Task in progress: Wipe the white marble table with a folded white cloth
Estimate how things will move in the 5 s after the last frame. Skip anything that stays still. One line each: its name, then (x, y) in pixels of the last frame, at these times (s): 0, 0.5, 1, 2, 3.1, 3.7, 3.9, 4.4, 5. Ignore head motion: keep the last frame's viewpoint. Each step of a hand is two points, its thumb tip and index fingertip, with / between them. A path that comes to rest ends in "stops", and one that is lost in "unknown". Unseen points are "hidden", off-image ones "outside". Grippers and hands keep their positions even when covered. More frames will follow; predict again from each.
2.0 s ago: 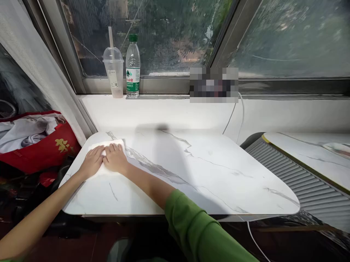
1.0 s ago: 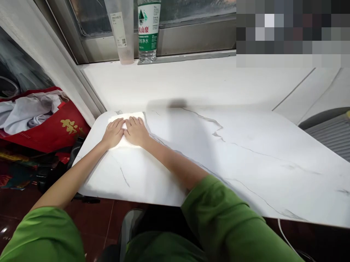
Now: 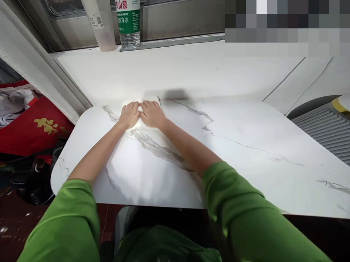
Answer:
folded white cloth: (141, 114) (148, 126) (179, 165) (185, 116) (205, 111) (217, 130) (251, 162) (279, 152) (241, 109)
left hand: (137, 110)/(140, 105) (144, 127)/(148, 118) (184, 166)/(184, 146) (185, 116)/(185, 106) (211, 109)/(210, 100) (224, 130)/(219, 117) (269, 167)/(257, 145) (302, 156)/(288, 136) (250, 104)/(247, 96)
right hand: (142, 112)/(140, 106) (149, 127)/(148, 116) (186, 162)/(177, 144) (191, 114)/(185, 105) (214, 106)/(204, 102) (225, 128)/(215, 116) (270, 161)/(252, 140) (298, 152)/(271, 132) (252, 103)/(241, 96)

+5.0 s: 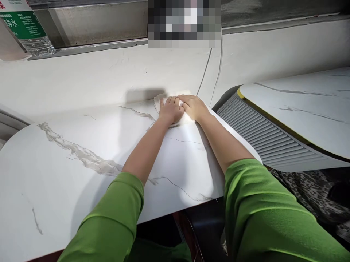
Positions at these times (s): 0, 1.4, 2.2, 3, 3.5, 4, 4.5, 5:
folded white cloth: (177, 109) (156, 125) (150, 135) (131, 143) (127, 117) (125, 165) (113, 176) (106, 120)
left hand: (179, 105)/(178, 98) (155, 125)/(158, 115) (149, 135)/(151, 124) (128, 140)/(132, 129) (125, 116)/(128, 108) (124, 169)/(128, 151) (112, 178)/(117, 157) (102, 118)/(107, 110)
right hand: (182, 104)/(175, 98) (159, 123)/(155, 115) (153, 133)/(152, 122) (134, 139)/(129, 129) (129, 114)/(126, 108) (128, 167)/(124, 148) (117, 175)/(112, 154) (107, 117)/(107, 110)

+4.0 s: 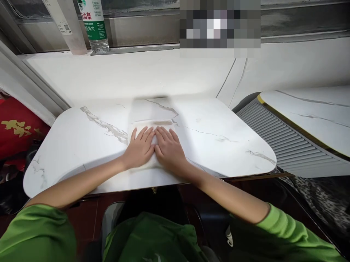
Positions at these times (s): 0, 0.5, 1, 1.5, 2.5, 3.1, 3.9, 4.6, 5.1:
folded white cloth: (153, 143) (143, 151) (134, 109) (134, 128) (117, 113) (113, 130) (92, 126) (91, 130) (71, 161)
left hand: (153, 145)/(156, 133) (143, 150)/(145, 137) (132, 106)/(135, 100) (132, 127)/(135, 118) (114, 111)/(118, 104) (110, 130)/(114, 121) (90, 126)/(95, 118) (87, 130)/(92, 120) (66, 164)/(73, 148)
right hand: (156, 144)/(152, 130) (147, 149)/(142, 134) (137, 105)/(135, 101) (136, 127)/(136, 117) (116, 111)/(116, 104) (113, 131)/(113, 121) (91, 127)/(93, 117) (90, 130)/(91, 119) (68, 164)/(70, 147)

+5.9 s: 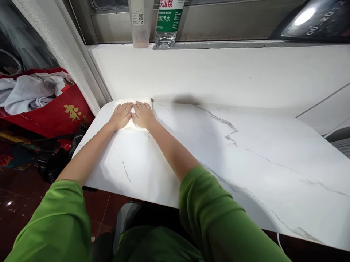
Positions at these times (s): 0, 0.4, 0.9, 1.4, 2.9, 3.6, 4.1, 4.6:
folded white cloth: (132, 114) (153, 145) (172, 153) (178, 112) (210, 117) (301, 199) (286, 146) (270, 122)
left hand: (129, 114)/(133, 106) (152, 147)/(155, 134) (174, 155)/(174, 139) (179, 112)/(180, 103) (215, 115)/(215, 105) (317, 208)/(308, 179) (297, 149)/(295, 133) (277, 120)/(277, 111)
right hand: (133, 113)/(133, 105) (154, 148)/(155, 133) (176, 153)/(172, 137) (182, 110)/(178, 103) (220, 113)/(211, 105) (320, 203)/(293, 173) (304, 148)/(283, 132) (282, 120)/(270, 111)

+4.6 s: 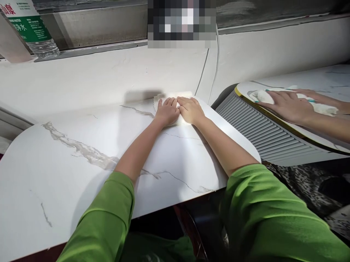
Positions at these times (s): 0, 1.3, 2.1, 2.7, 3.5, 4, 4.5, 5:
folded white cloth: (176, 109) (154, 115) (150, 156) (130, 138) (130, 132) (117, 176) (106, 124) (107, 132)
left hand: (176, 108)/(177, 100) (154, 113)/(153, 104) (149, 159)/(151, 141) (127, 137)/(129, 125) (126, 129)/(129, 118) (114, 180)/(118, 158) (102, 125)/(107, 116) (103, 134)/(106, 122)
right hand: (181, 106)/(175, 100) (158, 112)/(153, 105) (154, 156)/(151, 140) (132, 135)/(128, 126) (131, 127)/(130, 118) (119, 177)/(117, 157) (107, 123)/(105, 117) (108, 131)/(107, 122)

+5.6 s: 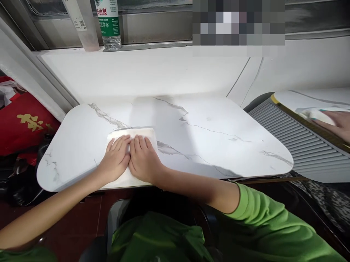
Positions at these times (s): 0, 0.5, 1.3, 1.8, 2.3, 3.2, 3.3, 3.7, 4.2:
folded white cloth: (130, 156) (123, 112) (122, 142) (106, 143) (100, 118) (100, 112) (99, 115) (84, 140) (73, 153)
left hand: (126, 153)/(133, 142) (121, 108)/(125, 105) (118, 141)/(122, 131) (103, 142)/(108, 133) (98, 115)/(102, 109) (97, 110)/(102, 104) (96, 113)/(100, 107) (80, 139)/(86, 129) (70, 152)/(76, 140)
right hand: (129, 157)/(130, 141) (125, 110)/(124, 106) (122, 143)/(123, 130) (105, 145)/(106, 132) (100, 115)/(101, 111) (99, 110)/(101, 105) (98, 113)/(99, 107) (80, 142)/(86, 128) (69, 156)/(74, 140)

